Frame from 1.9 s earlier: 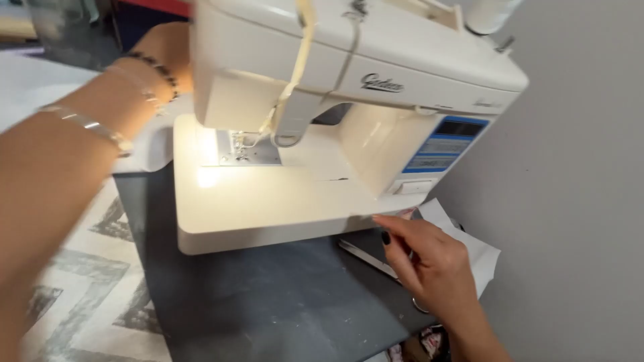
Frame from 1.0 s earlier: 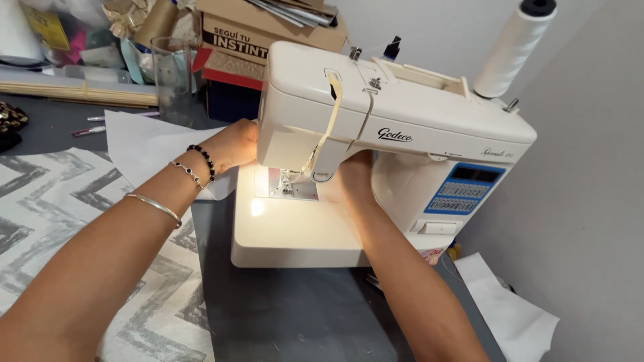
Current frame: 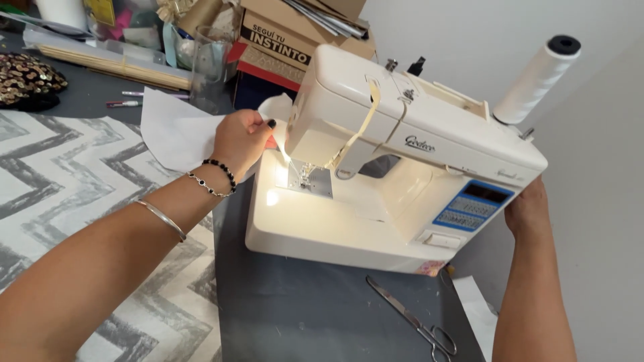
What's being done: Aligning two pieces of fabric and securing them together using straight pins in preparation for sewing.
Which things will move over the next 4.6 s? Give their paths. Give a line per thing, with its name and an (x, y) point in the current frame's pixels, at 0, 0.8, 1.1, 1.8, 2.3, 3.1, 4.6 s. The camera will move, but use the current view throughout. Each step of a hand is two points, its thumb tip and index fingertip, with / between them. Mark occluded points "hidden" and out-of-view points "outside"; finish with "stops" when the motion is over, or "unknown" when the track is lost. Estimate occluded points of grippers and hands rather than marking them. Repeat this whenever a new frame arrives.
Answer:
metal scissors: (415, 323) (415, 323) (415, 323) (415, 323) (415, 323) (415, 323) (242, 274)
hemmed white fabric piece: (186, 131) (220, 125) (200, 143) (193, 137) (192, 137) (185, 151) (167, 146)
left hand: (275, 126)/(271, 127) (237, 136)/(233, 149) (240, 169)/(237, 177) (264, 162)/(259, 162) (263, 154)/(255, 152) (217, 187)/(216, 193) (196, 175)/(193, 186)
right hand: (536, 155)/(512, 149) (538, 205)/(544, 183) (446, 339)/(436, 316) (554, 153)/(501, 161) (528, 159)/(497, 155) (455, 311)/(447, 289) (256, 287)/(248, 317)

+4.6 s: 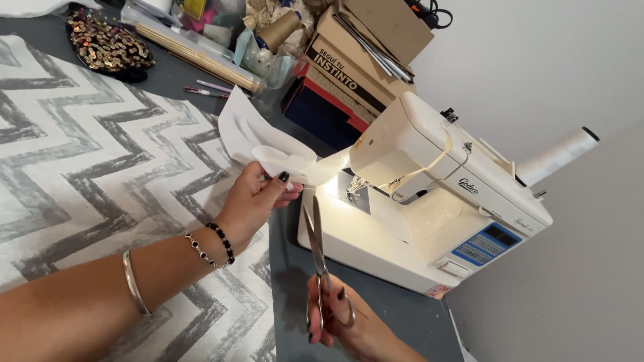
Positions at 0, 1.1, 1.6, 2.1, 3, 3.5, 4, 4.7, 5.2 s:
metal scissors: (320, 263) (326, 243) (330, 240) (391, 307) stops
hemmed white fabric piece: (267, 146) (265, 146) (269, 146) (295, 129) (268, 287) outside outside outside outside
left hand: (285, 175)/(278, 183) (285, 176)/(276, 183) (285, 178)/(282, 177) (289, 157)/(290, 114) outside outside/(280, 343) outside outside outside
right hand: (330, 276)/(307, 302) (347, 242)/(319, 267) (346, 241)/(325, 264) (416, 339)/(403, 322) outside unknown

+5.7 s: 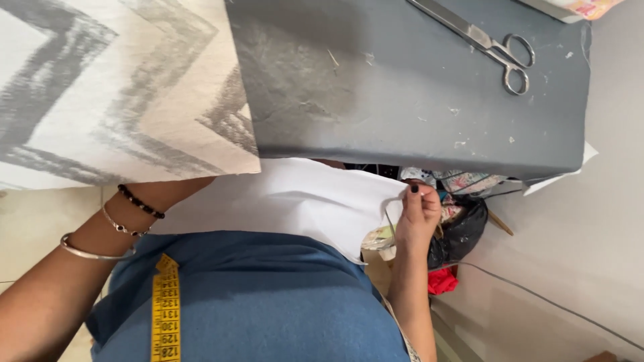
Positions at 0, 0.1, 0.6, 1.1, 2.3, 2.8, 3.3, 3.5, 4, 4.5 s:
hemmed white fabric piece: (287, 201) (290, 204) (277, 198) (276, 195) (257, 201) (247, 201) (251, 200) (252, 202) (271, 196) (268, 177)
left hand: (115, 178)/(99, 169) (101, 179)/(84, 169) (54, 193)/(38, 180) (103, 166)/(88, 144) unknown
right hand: (413, 188)/(413, 193) (419, 190)/(417, 194) (428, 184)/(419, 190) (431, 189)/(424, 198) (437, 200)/(431, 199) (394, 204)/(388, 207) (408, 200)/(405, 203) (418, 193)/(418, 194) (436, 201)/(449, 193) (387, 223)/(395, 213)

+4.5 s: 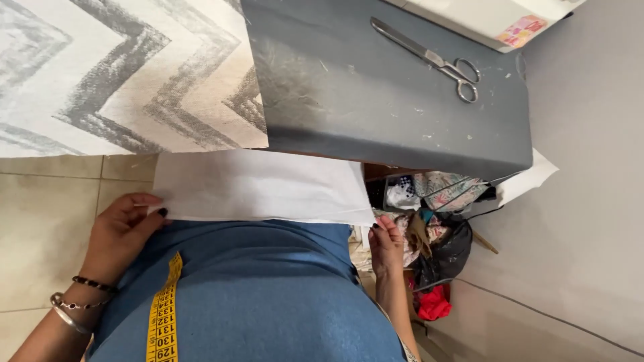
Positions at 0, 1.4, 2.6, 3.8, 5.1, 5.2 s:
hemmed white fabric piece: (264, 188) (262, 189) (249, 214) outside stops
left hand: (162, 217)/(157, 202) (217, 209)/(230, 197) (198, 227)/(209, 219) unknown
right hand: (377, 227)/(383, 218) (323, 215)/(323, 210) (285, 250)/(260, 219) outside unknown

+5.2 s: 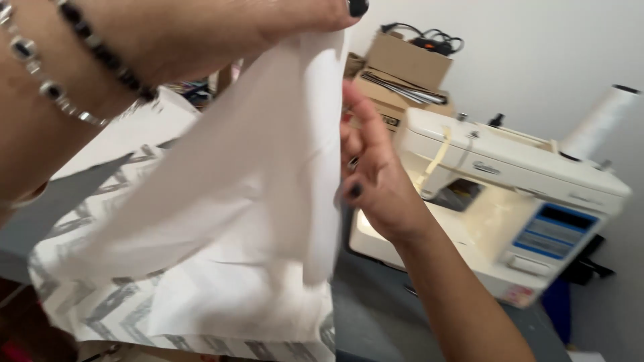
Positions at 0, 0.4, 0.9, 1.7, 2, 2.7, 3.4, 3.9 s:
raw-edged white fabric piece: hidden (343, 224) (357, 259) (334, 351) (364, 336) outside (312, 331) outside
right hand: (355, 182)/(344, 102) (443, 228)/(444, 222) (568, 348)/(569, 264) (440, 304)/(454, 281) (523, 324)/(520, 320) (568, 317)/(567, 315) (494, 327)/(495, 323) outside

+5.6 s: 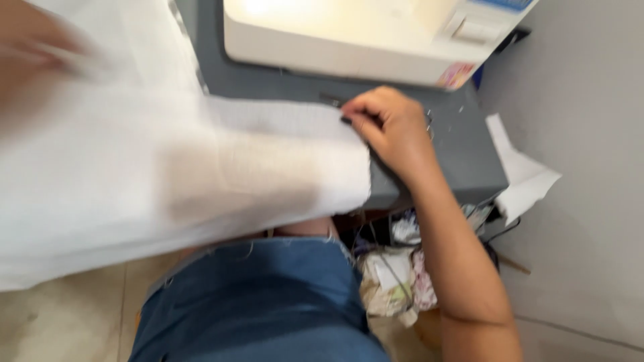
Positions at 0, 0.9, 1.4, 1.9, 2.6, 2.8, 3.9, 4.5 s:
raw-edged white fabric piece: (186, 176) (248, 190) (249, 193) (254, 195) (254, 195) (253, 196) (241, 196) (239, 196)
left hand: (101, 71)/(125, 74) (303, 123)/(308, 110) (305, 127)/(312, 108) (290, 119)/(306, 127) (289, 117)/(286, 140) (290, 118)/(286, 140) (263, 116)/(273, 142) (275, 111)/(269, 128)
right hand: (349, 114)/(346, 110) (337, 118)/(328, 97) (327, 127)/(332, 115) (344, 116)/(335, 114) (368, 112)/(348, 114) (368, 115)/(350, 116) (335, 115)/(319, 114) (369, 123)/(358, 118)

